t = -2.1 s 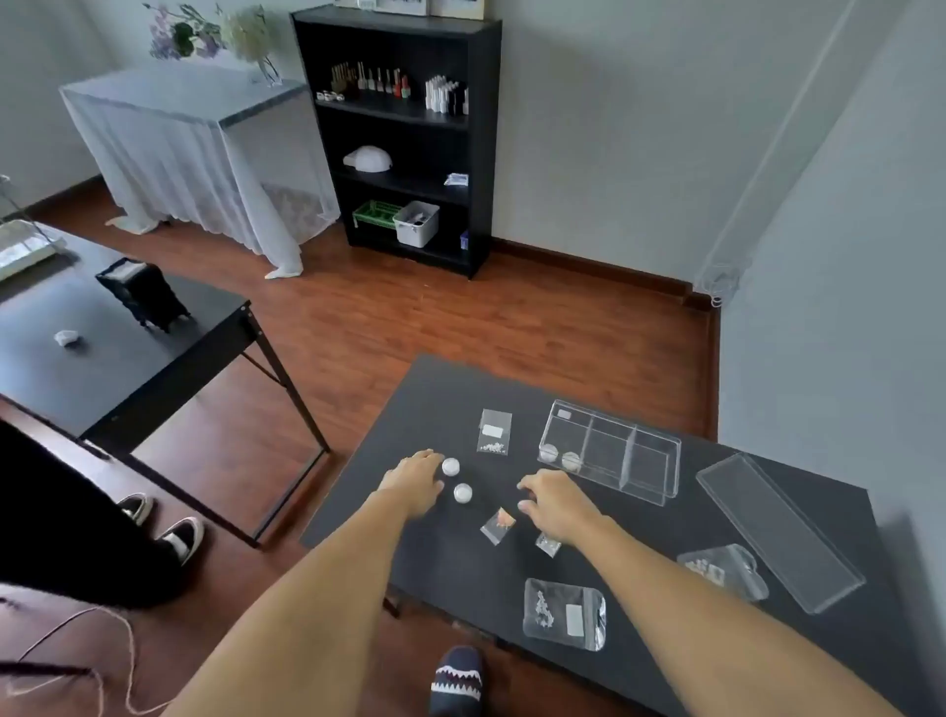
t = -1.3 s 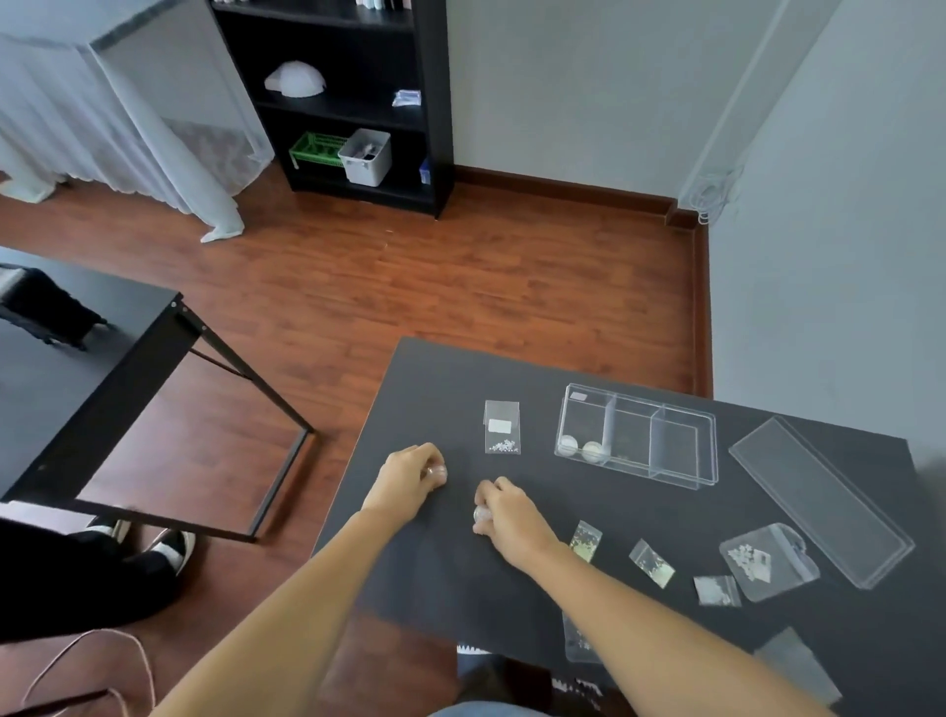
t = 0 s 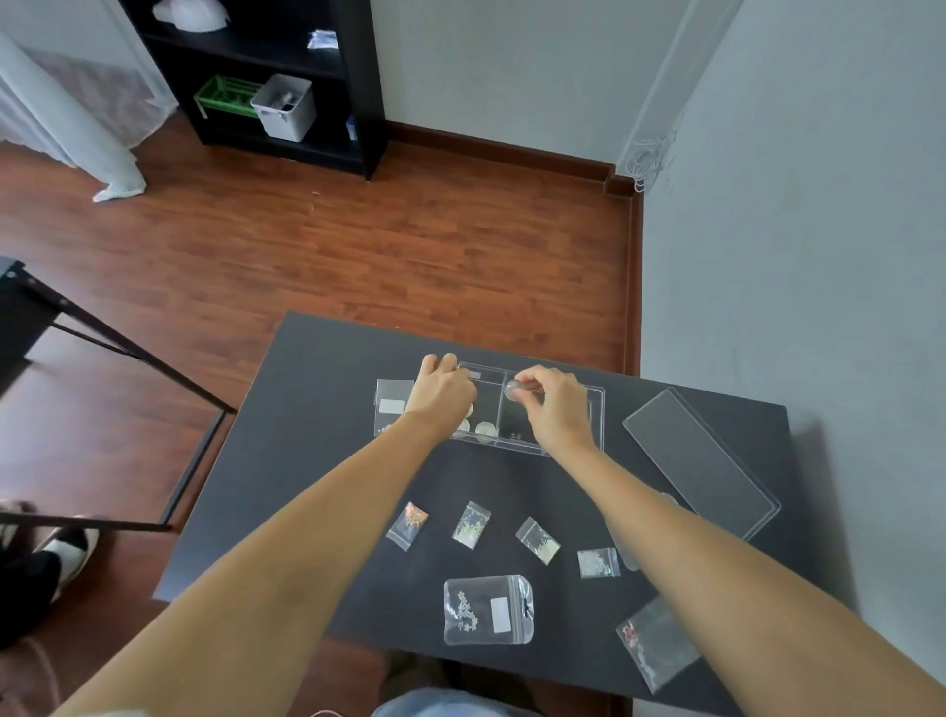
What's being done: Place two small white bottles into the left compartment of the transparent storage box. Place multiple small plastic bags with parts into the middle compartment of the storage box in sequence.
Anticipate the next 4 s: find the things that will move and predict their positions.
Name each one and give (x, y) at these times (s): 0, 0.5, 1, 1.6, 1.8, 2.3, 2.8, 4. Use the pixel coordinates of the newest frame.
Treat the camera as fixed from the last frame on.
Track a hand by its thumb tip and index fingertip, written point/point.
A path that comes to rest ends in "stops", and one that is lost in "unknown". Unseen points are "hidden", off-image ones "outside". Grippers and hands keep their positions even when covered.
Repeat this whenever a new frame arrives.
small round white bottle: (514, 390) (483, 411) stops
small bag of yellow-green parts: (471, 525) (471, 525) (471, 525) (471, 524) (474, 525) (491, 491) (516, 425) (516, 436)
small bag of pale yellow parts: (538, 540) (538, 540) (538, 540) (534, 536) (532, 536) (558, 510) (600, 477) (527, 426)
left hand: (443, 401)/(463, 404) (449, 409)/(454, 383) (451, 410)/(457, 382) (469, 529)/(484, 487) (467, 526)/(479, 500) (488, 491)/(491, 477) (516, 411)/(523, 418) (401, 533)/(425, 503)
right hand: (511, 389)/(514, 385) (491, 401)/(484, 404) (492, 409)/(484, 400) (534, 542)/(551, 518) (538, 542)/(546, 524) (565, 520)/(568, 527) (610, 474)/(601, 475) (545, 410)/(532, 418)

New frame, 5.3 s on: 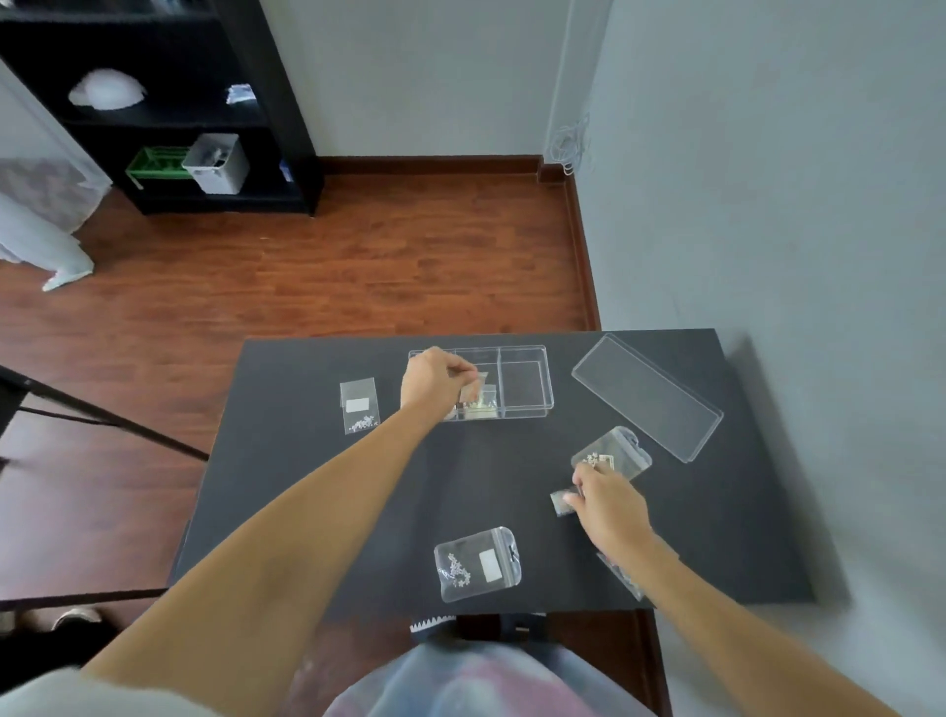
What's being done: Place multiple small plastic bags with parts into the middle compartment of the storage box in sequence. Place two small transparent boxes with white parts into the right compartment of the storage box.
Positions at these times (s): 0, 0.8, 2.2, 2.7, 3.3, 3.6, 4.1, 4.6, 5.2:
small bag of silver parts: (565, 501) (565, 500) (480, 395) stops
flat labeled bag of white parts: (359, 405) (359, 405) (363, 417) (368, 424) (460, 361) (517, 369) (525, 384) (527, 384) hidden
clear pouch of white parts: (612, 457) (612, 457) (612, 457) (612, 457) (612, 457) (609, 462) (604, 462) (599, 430) (518, 380)
left hand: (471, 373)/(474, 378) (451, 392)/(462, 389) (367, 426)/(350, 393) (351, 424)/(347, 417) (441, 363)/(441, 357) (502, 366)/(498, 362) (509, 376)/(509, 367) (506, 381)/(495, 345) (483, 388)/(467, 361)
right hand: (572, 489)/(577, 483) (569, 495)/(579, 488) (497, 384)/(484, 386) (505, 381)/(488, 365) (615, 448)/(639, 440) (605, 478)/(643, 450) (605, 481)/(637, 456) (618, 436)/(629, 451) (536, 376)/(520, 349)

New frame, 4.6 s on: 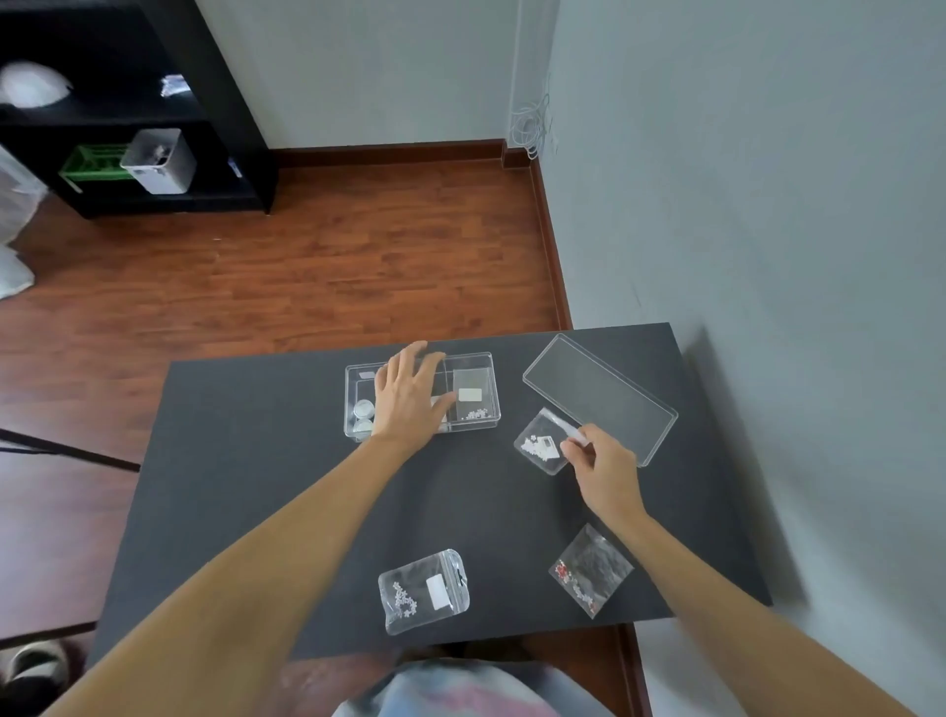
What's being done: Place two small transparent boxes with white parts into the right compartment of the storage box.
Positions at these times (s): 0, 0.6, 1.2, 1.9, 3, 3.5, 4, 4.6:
clear pouch of white parts: (548, 442) (466, 392) (470, 395) (471, 392) (471, 392) (471, 392) hidden hidden
clear labeled zip pouch of beads: (424, 591) (424, 591) (424, 591) (424, 591) (429, 587) (463, 435) (475, 389) (472, 382)
clear bag with red parts: (591, 571) (591, 571) (591, 571) (591, 571) (581, 577) (566, 494) (560, 464) (535, 446)
left hand: (451, 395)/(438, 356) (426, 404)/(411, 373) (429, 404)/(413, 375) (450, 504)/(448, 468) (441, 573)/(440, 552) (448, 418)/(437, 404) (466, 398)/(459, 380) (461, 397)/(452, 374)
right hand: (569, 446)/(580, 463) (483, 386)/(464, 359) (466, 407)/(471, 373) (527, 447)/(524, 435) (581, 578)/(597, 570) (595, 482)/(575, 484) (587, 444)/(567, 449) (562, 425)/(538, 427)

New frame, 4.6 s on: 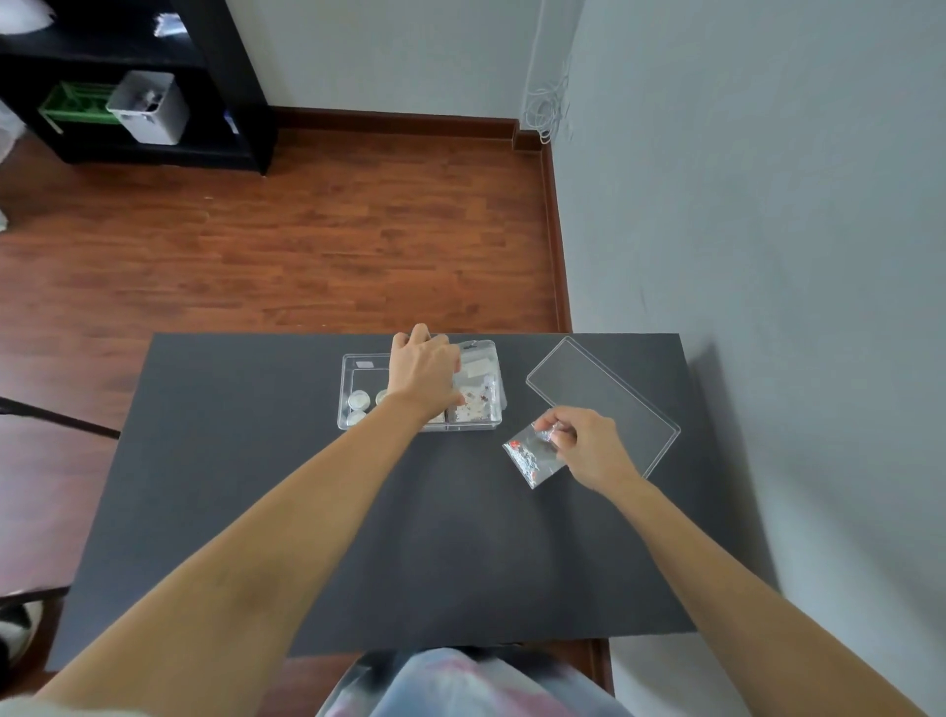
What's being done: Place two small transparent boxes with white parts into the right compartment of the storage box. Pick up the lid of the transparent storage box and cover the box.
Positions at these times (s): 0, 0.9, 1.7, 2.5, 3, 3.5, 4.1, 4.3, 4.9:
clear labeled zip pouch of beads: (476, 383) (479, 395) (465, 407) hidden hidden hidden hidden hidden hidden
clear bag with red parts: (535, 454) (543, 464) (472, 366) (465, 394) stops
transparent storage box lid: (603, 407) (603, 407) (603, 407) (603, 407) (603, 407) (610, 407) (616, 383) (585, 359) (426, 384)
left hand: (462, 397)/(454, 371) (482, 408)/(478, 385) (406, 407)/(385, 362) (408, 407)/(384, 365) (415, 390)/(385, 346) (562, 385)/(545, 348) (516, 372)/(551, 344) (495, 344)/(510, 322) (332, 361)/(346, 370)
right hand: (564, 434)/(540, 434) (568, 447)/(550, 447) (504, 365)/(485, 357) (467, 416)/(476, 378) (518, 409)/(517, 386) (638, 464)/(667, 442) (695, 466)/(699, 405) (674, 405)/(681, 371) (501, 374)/(506, 389)

